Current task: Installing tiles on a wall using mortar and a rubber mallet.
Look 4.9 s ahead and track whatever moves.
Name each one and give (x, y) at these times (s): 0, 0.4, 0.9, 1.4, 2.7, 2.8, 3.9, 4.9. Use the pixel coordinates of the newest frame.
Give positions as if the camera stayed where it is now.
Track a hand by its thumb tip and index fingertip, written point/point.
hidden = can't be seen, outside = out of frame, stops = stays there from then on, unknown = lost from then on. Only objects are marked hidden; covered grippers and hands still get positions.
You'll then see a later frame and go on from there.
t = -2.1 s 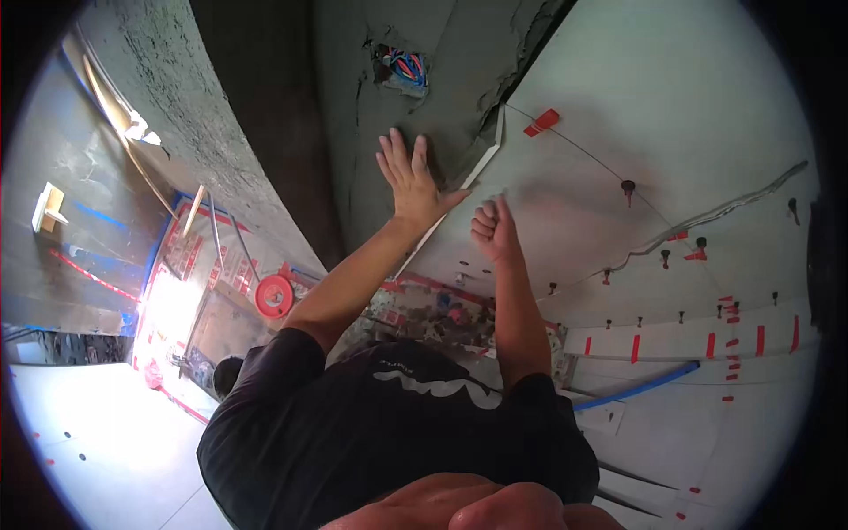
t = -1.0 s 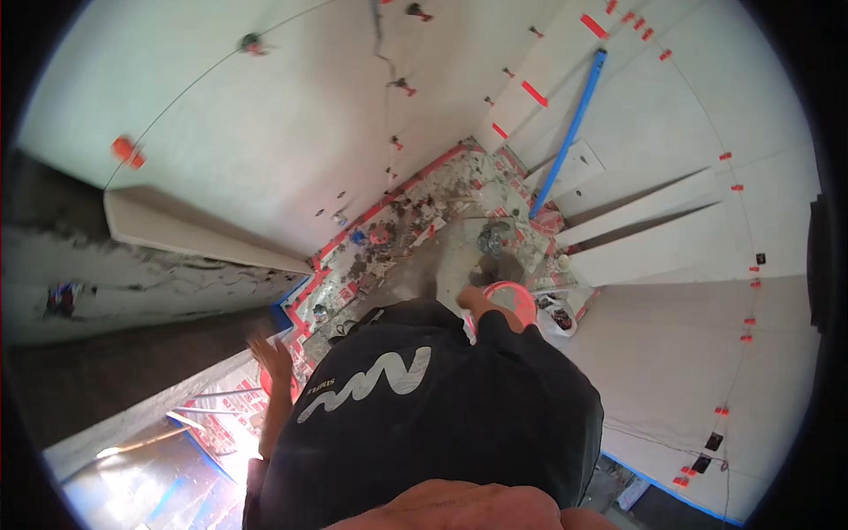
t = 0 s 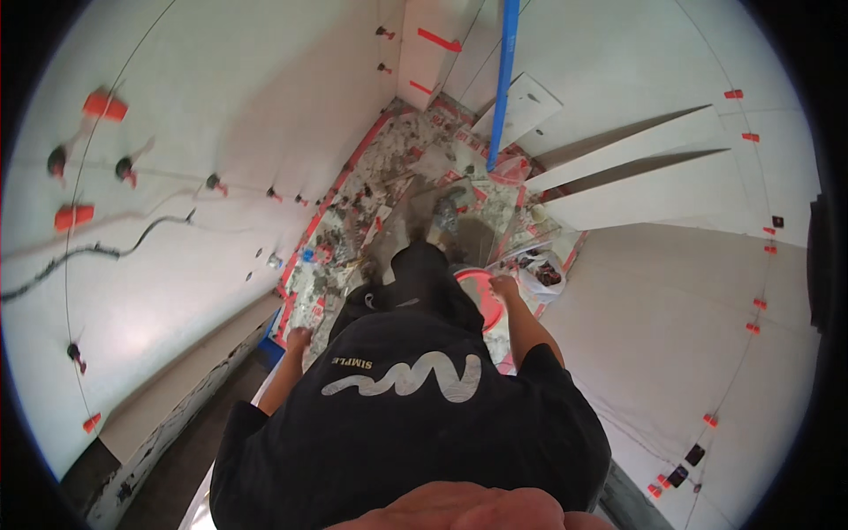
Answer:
white rectangular tile with mortar smudges: (519, 111) (519, 111) (508, 113) (530, 125) (358, 321) (357, 335) (346, 344) (348, 323)
left hand: (312, 332)/(306, 335) (343, 341)/(341, 345) (355, 369)/(353, 374) (366, 337)/(362, 341) (341, 315)/(347, 307) (337, 324)/(345, 317) (320, 324)/(315, 310) (309, 358)/(313, 343)
right hand: (486, 279)/(491, 282) (526, 159)/(532, 162) (532, 116)/(539, 107) (548, 137)/(555, 138) (386, 298)/(380, 279) (382, 312)/(379, 292) (380, 312)/(375, 297) (369, 342)/(362, 329)

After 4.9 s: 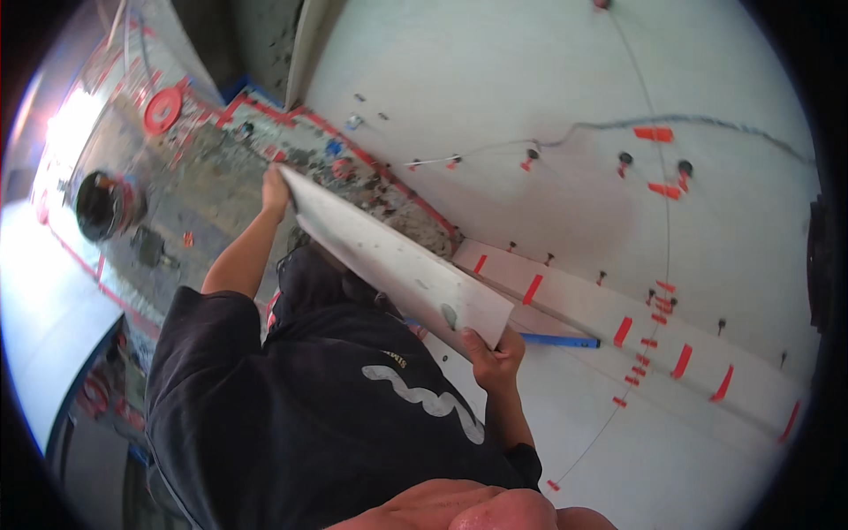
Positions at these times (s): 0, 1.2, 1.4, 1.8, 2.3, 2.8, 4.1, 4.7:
white rectangular tile with mortar smudges: (395, 262) (313, 204) (333, 200) (360, 216) (345, 215) (377, 158) (435, 78) (434, 81)
left hand: (274, 165)/(287, 169) (166, 194)/(180, 184) (195, 205)/(201, 203) (253, 218)/(245, 210) (158, 259)/(172, 238) (178, 180)/(189, 181) (300, 2)/(308, 8) outside/(297, 3)
right hand: (468, 332)/(471, 321) (455, 246)/(462, 237) (451, 226)/(453, 219) (486, 221)/(456, 213) (500, 193)/(472, 181) (519, 150)/(550, 158) (556, 178)/(556, 172) (549, 182)/(554, 177)

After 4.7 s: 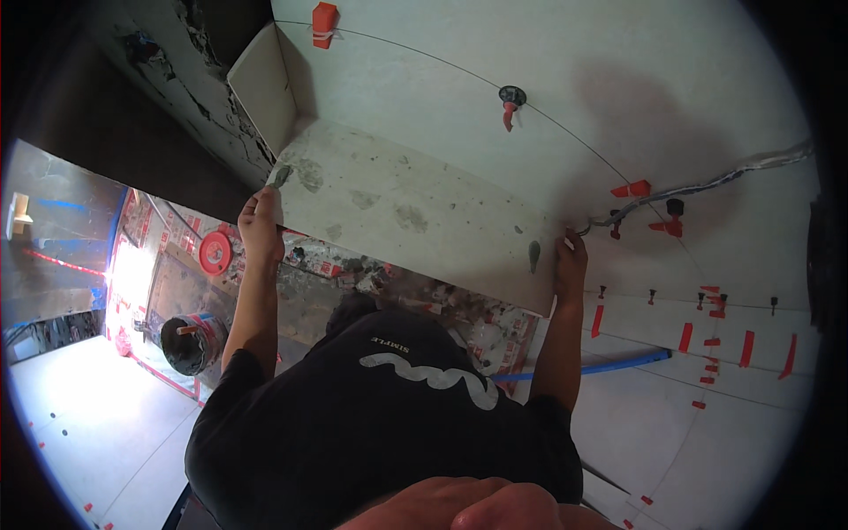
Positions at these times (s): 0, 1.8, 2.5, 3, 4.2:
white rectangular tile with mortar smudges: (416, 212) (448, 312) (480, 288) (452, 273) (452, 266)
left hand: (265, 189)/(273, 191) (352, 310)/(351, 299) (316, 393)/(314, 395) (336, 433)/(339, 433) (354, 438)/(355, 434)
right hand: (560, 241)/(565, 230) (526, 333)/(539, 319) (508, 302)/(514, 297) (482, 280)/(483, 272) (472, 268)/(486, 245)

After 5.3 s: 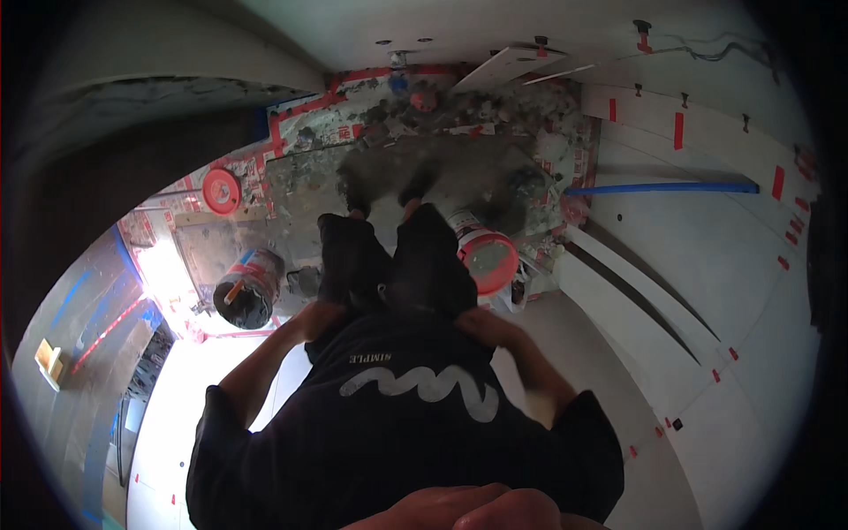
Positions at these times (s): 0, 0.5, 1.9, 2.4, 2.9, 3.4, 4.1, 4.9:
white rubber mallet with wooden handle: hidden hidden (456, 117) (328, 120) (300, 115) (302, 112) (277, 77) (244, 16)
left hand: (343, 310)/(344, 314) (338, 291)/(331, 302) (299, 79)/(232, 107) stops
right hand: (458, 323)/(461, 329) (476, 204)/(467, 213) (508, 84)/(512, 74) (340, 57)/(333, 61) (314, 50)/(308, 57) (308, 46)/(306, 54) (273, 24)/(271, 22) outside/(230, 1)

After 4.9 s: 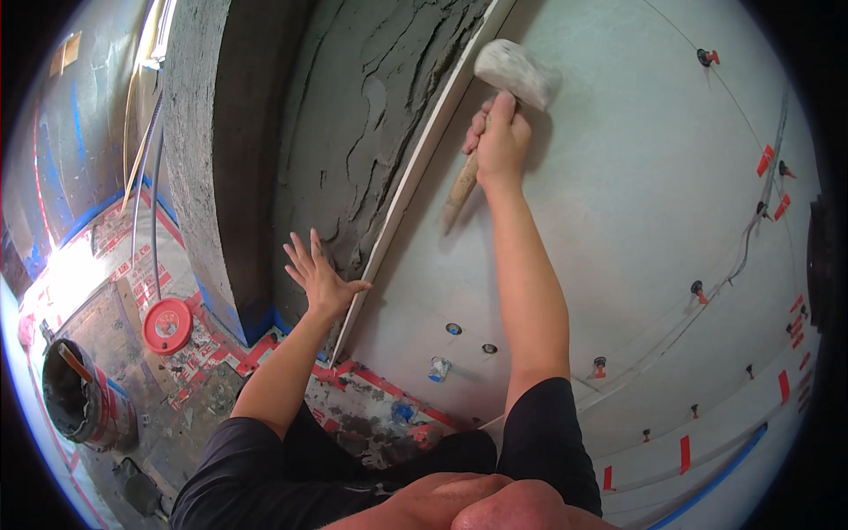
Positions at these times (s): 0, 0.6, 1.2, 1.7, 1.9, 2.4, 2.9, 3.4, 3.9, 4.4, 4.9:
white rectangular tile with mortar smudges: (580, 394) (580, 394) (580, 394) (580, 394) (580, 394) (580, 394) (580, 394) (580, 394) (531, 380) (532, 417) (563, 479)
white rubber mallet with wooden handle: (497, 115) (384, 345) (347, 370) (352, 369) (354, 368) (357, 359) (336, 398) (369, 396) stops
right hand: (503, 92)/(483, 111) (385, 343)/(376, 357) (342, 373)/(340, 372) (350, 375)/(349, 374) (349, 372)/(348, 372) (352, 371)/(352, 369) (323, 396)/(323, 396) (463, 384)/(466, 384) (562, 392)/(575, 378) (587, 448)/(598, 438) (713, 476)/(725, 464)

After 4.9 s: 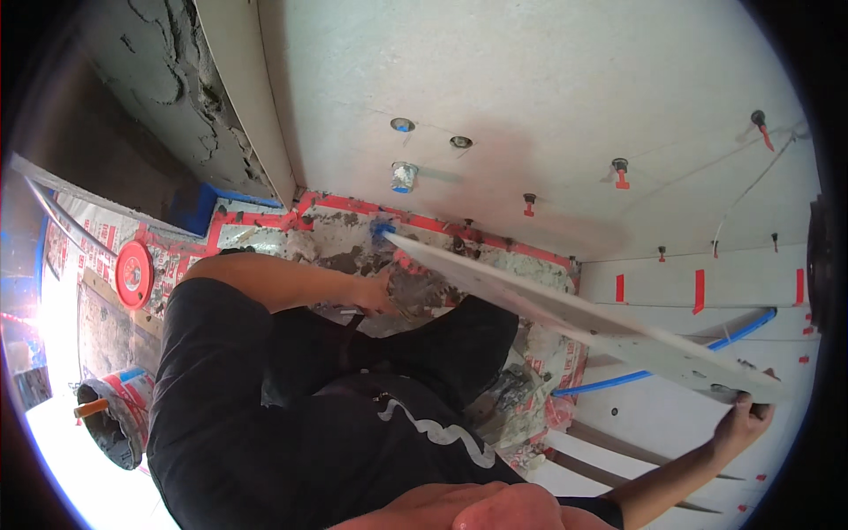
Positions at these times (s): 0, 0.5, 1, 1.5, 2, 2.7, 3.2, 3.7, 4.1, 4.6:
white rectangular tile with mortar smudges: (576, 318) (466, 256) (417, 203) (409, 180) (403, 176) (406, 169) (415, 176) (454, 178) (513, 195) (470, 199)
left hand: (393, 310)/(395, 297) (346, 240)/(378, 239) (286, 210)/(305, 203) (262, 204)/(282, 194) (260, 196)/(272, 190) (261, 188)/(282, 183) (267, 191)/(285, 188) (316, 210)/(333, 208) (361, 300)/(346, 300) (275, 249)/(254, 244)
right hand: (738, 394)/(750, 376) (605, 332)/(604, 324) (572, 238)/(565, 235) (566, 212)/(557, 208) (567, 204)/(556, 201) (566, 203)/(558, 200) (571, 206)/(561, 203) (647, 221)/(643, 215) (645, 197)/(656, 191) (508, 179)/(532, 171)

